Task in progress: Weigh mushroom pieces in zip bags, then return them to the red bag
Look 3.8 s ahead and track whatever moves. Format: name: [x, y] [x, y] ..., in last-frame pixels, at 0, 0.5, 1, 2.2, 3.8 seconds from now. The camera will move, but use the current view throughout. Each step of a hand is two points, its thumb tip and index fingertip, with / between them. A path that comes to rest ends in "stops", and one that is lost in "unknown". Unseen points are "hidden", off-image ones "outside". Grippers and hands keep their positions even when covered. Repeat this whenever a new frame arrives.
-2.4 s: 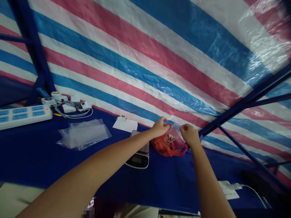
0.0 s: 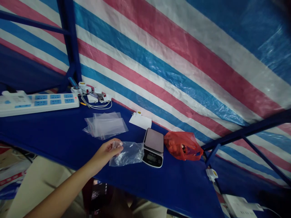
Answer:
clear plastic zip bag: [127, 154] [128, 154] [129, 160] [116, 153] [179, 210]
left hand: [125, 146]/[121, 145] [125, 146]/[121, 145] [126, 147]/[125, 149] [105, 142]/[106, 136] [193, 210]/[202, 199]

